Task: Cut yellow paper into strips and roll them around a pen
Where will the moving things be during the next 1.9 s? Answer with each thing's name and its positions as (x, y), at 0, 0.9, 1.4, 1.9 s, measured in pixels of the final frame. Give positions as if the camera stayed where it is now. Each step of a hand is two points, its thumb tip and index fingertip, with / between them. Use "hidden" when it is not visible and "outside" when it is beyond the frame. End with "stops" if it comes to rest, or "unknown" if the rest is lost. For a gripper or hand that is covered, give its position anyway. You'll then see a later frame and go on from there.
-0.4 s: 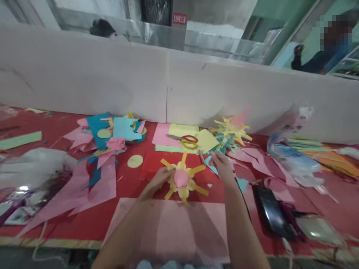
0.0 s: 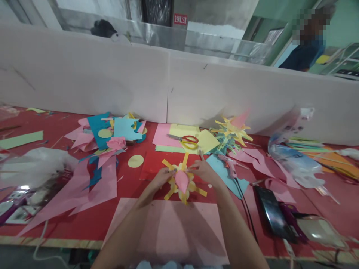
right hand: (187, 168)/(188, 171) (198, 158)/(198, 162) (179, 165)/(178, 168) (192, 155)/(193, 158)

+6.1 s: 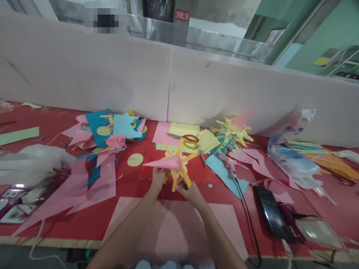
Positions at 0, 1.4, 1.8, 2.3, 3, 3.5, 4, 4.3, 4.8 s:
yellow paper flower with pink cone: (174, 163) (175, 159) (177, 161) (179, 165) (181, 169) (185, 172) (182, 171) (181, 169) (185, 168)
right hand: (174, 185)/(178, 187) (174, 180)/(173, 183) (177, 174)/(176, 181) (196, 174)/(195, 181) (197, 173)/(197, 177) (198, 171)/(198, 179) (197, 169)/(203, 178) (203, 167)/(204, 173) (221, 158)/(220, 161)

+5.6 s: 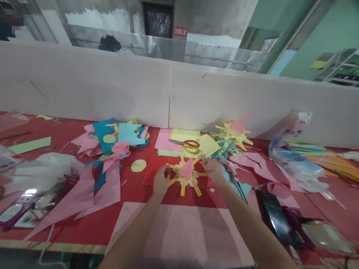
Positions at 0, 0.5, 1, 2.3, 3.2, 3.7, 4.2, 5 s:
yellow paper flower with pink cone: (186, 173) (186, 173) (186, 173) (178, 141) stops
yellow paper sheet with cutouts: (208, 145) (208, 145) (204, 148) (203, 146) (207, 123) (192, 132) (192, 167) (193, 161)
pen: (203, 159) (205, 152) (204, 137) (205, 131) (217, 116) (207, 133) (214, 164) (198, 175)
left hand: (168, 172)/(170, 166) (168, 171)/(170, 166) (185, 175)/(184, 165) (188, 165)/(183, 155) stops
right hand: (203, 162)/(206, 164) (205, 157)/(207, 156) (208, 140)/(205, 137) (205, 139)/(202, 135) (215, 127)/(211, 121) (202, 134)/(199, 134) (209, 158)/(213, 162) (201, 174)/(197, 170)

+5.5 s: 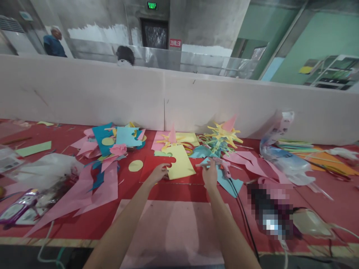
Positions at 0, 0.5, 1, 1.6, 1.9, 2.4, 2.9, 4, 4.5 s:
yellow paper sheet with cutouts: (179, 162) (178, 158) (177, 158) (177, 160) (177, 159) (178, 159) (179, 158) (180, 155) (185, 159)
left hand: (170, 171)/(171, 166) (169, 165)/(169, 161) (167, 160)/(167, 156) (167, 161)/(166, 155) (166, 161)/(166, 156) (164, 165)/(169, 163) (166, 166)/(170, 164) (169, 158)/(166, 160) (173, 161)/(169, 160)
right hand: (206, 167)/(208, 158) (195, 164)/(193, 161) (193, 160)/(192, 159) (190, 161)/(191, 156) (189, 161)/(192, 156) (189, 162)/(192, 157) (190, 161)/(191, 157) (186, 163)/(187, 160) (179, 165)/(180, 162)

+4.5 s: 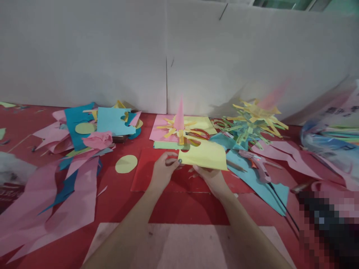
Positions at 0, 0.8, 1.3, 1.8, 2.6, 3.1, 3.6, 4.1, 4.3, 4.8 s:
yellow paper sheet with cutouts: (204, 155) (203, 152) (203, 150) (205, 151) (203, 147) (201, 146) (206, 144) (206, 145) (204, 144) (203, 145)
right hand: (194, 166)/(194, 159) (188, 160)/(189, 162) (186, 160)/(187, 160) (187, 159)/(189, 160) (186, 158)/(185, 161) (187, 159)/(186, 158) (188, 157)/(191, 163) stops

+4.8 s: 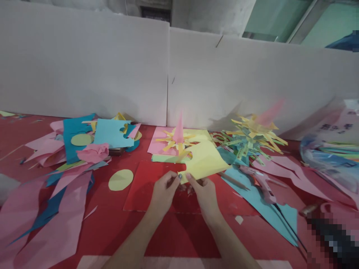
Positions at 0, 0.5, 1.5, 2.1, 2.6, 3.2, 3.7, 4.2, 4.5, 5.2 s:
yellow paper sheet with cutouts: (203, 161) (205, 165) (201, 165) (194, 168) (195, 169) (202, 172) (209, 180) (196, 171) (195, 185) (198, 237)
left hand: (183, 175)/(181, 183) (181, 175)/(179, 176) (173, 171)/(174, 174) (169, 170)/(169, 179) (172, 170)/(172, 175) (178, 174)/(176, 181) (184, 177)/(181, 185) unknown
right hand: (187, 173)/(187, 180) (189, 172)/(191, 186) (195, 173)/(187, 176) (195, 173)/(193, 166) (190, 174)/(187, 174) (178, 196)/(179, 176) (181, 185)/(179, 183) (200, 181)/(211, 162) (213, 205)/(208, 197) outside

